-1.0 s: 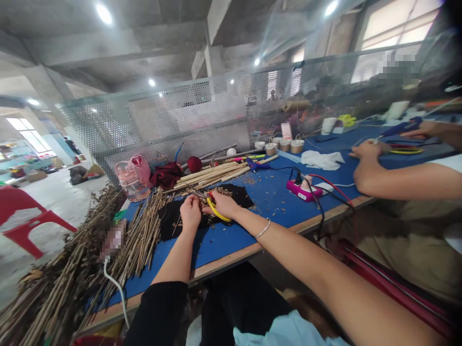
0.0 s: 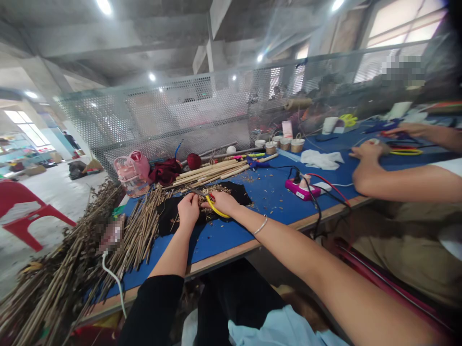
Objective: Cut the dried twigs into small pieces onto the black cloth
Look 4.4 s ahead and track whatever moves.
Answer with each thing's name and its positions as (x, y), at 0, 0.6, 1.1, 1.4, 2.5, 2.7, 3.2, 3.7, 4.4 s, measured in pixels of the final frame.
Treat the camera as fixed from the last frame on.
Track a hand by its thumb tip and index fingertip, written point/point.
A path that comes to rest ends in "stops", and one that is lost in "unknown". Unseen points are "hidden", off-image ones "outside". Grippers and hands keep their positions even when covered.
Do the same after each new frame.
scissors with yellow and red handles: (207, 198) (218, 185) (222, 177) (228, 157) (234, 162) (233, 163) (228, 170) (221, 177) (217, 182)
thin dried twig: (198, 198) (181, 206) (181, 206) (181, 201) (181, 179) (176, 196) (175, 192) (180, 182) (196, 188)
left hand: (197, 195)/(200, 197) (181, 214)/(178, 213) (177, 203)/(181, 202) (185, 189)/(188, 187) (200, 186)/(204, 179) (195, 190)/(198, 186) (188, 190)/(193, 185) (183, 187)/(187, 180) (198, 188)/(202, 188)
right hand: (202, 206)/(211, 200) (212, 190)/(219, 194) (213, 179)/(219, 183) (217, 155)/(216, 162) (226, 168)/(227, 172) (224, 169)/(224, 172) (216, 180)/(221, 179) (208, 189)/(213, 188) (202, 192)/(210, 193)

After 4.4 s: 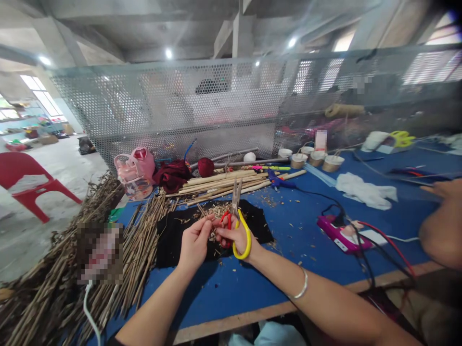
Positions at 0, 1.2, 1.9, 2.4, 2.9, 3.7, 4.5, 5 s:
scissors with yellow and red handles: (235, 214) (229, 223) (231, 222) (230, 223) (231, 224) (230, 223) stops
thin dried twig: (207, 217) (224, 242) (223, 243) (224, 245) (223, 245) (223, 245) (219, 242) (219, 243)
left hand: (211, 221)/(215, 216) (226, 232)/(226, 231) (224, 230)/(223, 228) (225, 231)/(226, 229) (224, 230)/(226, 228) (224, 231)/(226, 237) (221, 226)/(222, 231) (222, 228)/(223, 235)
right hand: (216, 228)/(224, 225) (223, 247)/(229, 227) (225, 244)/(235, 227) (224, 248)/(231, 228) (225, 243)/(237, 229) (225, 248)/(233, 226) (227, 248)/(233, 226) (225, 245)/(234, 230)

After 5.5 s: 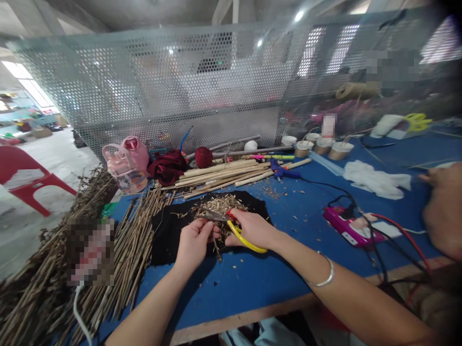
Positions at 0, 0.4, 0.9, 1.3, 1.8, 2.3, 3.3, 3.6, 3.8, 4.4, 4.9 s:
scissors with yellow and red handles: (227, 219) (228, 218) (228, 219) (228, 218) (228, 218) (227, 219) (227, 221) (227, 220) (228, 219) (232, 210) (239, 201)
thin dried twig: (214, 238) (217, 238) (216, 239) (213, 237) (215, 237) (213, 234) (214, 235) (215, 234) (215, 235) (224, 242) (223, 234)
left hand: (216, 221)/(217, 226) (220, 223)/(221, 226) (219, 224)/(220, 228) (215, 221)/(216, 223) (218, 222)/(218, 222) (214, 219)/(215, 224) (216, 220)/(215, 225) (218, 221)/(218, 224) (219, 223)/(218, 225) (231, 235)/(231, 240) (228, 232)/(227, 238)
right hand: (225, 243)/(232, 223) (223, 235)/(235, 223) (224, 238)/(235, 226) (224, 239)/(234, 223) (223, 235)/(234, 224) (224, 240)/(232, 223) (224, 242)/(234, 226) (224, 236)/(236, 226) (225, 236)/(237, 228) (224, 228)/(231, 223) (228, 217)/(237, 214)

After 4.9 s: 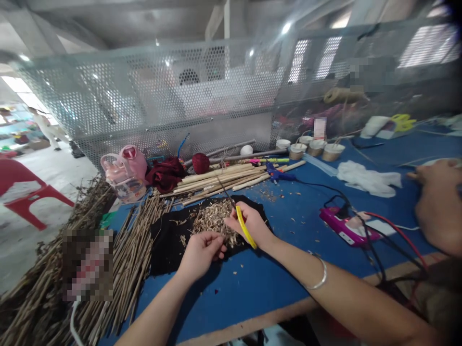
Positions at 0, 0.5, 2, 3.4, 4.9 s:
scissors with yellow and red handles: (236, 207) (228, 218) (227, 221) (225, 223) (224, 225)
thin dried twig: (222, 241) (212, 232) (213, 232) (214, 233) (209, 233)
left hand: (226, 238)/(226, 245) (212, 226)/(213, 227) (215, 230)/(215, 229) (215, 231)/(216, 233) (211, 227)/(211, 230)
right hand: (226, 223)/(234, 220) (221, 234)/(229, 220) (220, 238)/(234, 229) (219, 247)/(229, 226) (221, 248)/(229, 225)

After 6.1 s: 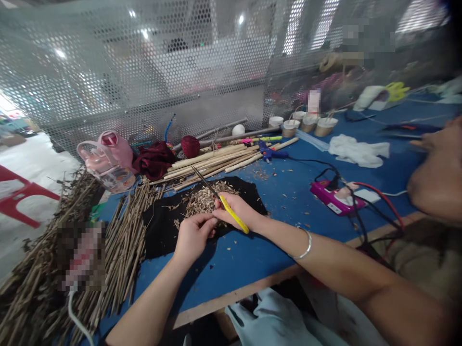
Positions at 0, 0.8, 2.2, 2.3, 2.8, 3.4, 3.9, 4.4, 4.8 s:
scissors with yellow and red handles: (219, 197) (226, 198) (216, 208) (215, 207) (213, 207) (215, 206) (215, 208) (216, 203) (221, 196)
thin dried twig: (216, 220) (219, 222) (203, 212) (202, 210) (199, 211) (196, 207) (199, 212) (195, 206) (172, 210)
left hand: (218, 219)/(219, 217) (223, 221)/(224, 227) (202, 208)/(203, 213) (202, 208)/(203, 212) (200, 207)/(200, 211) (196, 204)/(197, 206) (201, 208)/(201, 211) (196, 207)/(196, 207) (172, 215)/(169, 209)
right hand: (213, 213)/(219, 209) (218, 211)/(219, 206) (208, 231)/(219, 211) (208, 228)/(220, 212) (206, 231)/(216, 209) (208, 227)/(219, 210) (210, 228)/(220, 209) (211, 218)/(223, 204) (216, 205)/(225, 200)

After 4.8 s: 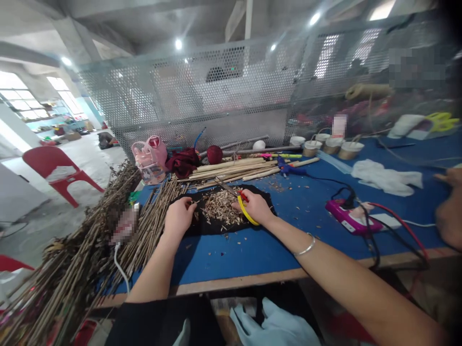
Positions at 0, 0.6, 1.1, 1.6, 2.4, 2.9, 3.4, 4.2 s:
scissors with yellow and red handles: (238, 197) (237, 200) (236, 204) (235, 204) (241, 195) (251, 186) (243, 195) (250, 191)
long dried twig: hidden hidden hidden (167, 208) (180, 205) (244, 228) (248, 244) (247, 239)
left hand: (196, 205)/(193, 201) (177, 218)/(179, 215) (166, 211)/(164, 209) (171, 215)/(169, 214) (186, 213)/(187, 224) (256, 233)/(259, 256) (246, 219)/(249, 226) (243, 216)/(242, 223)
right hand: (233, 203)/(241, 201) (232, 208)/(242, 206) (231, 212)/(241, 208) (230, 214)/(240, 210) (233, 204)/(240, 200) (239, 197)/(245, 196) (235, 212)/(239, 207) (237, 206)/(242, 203)

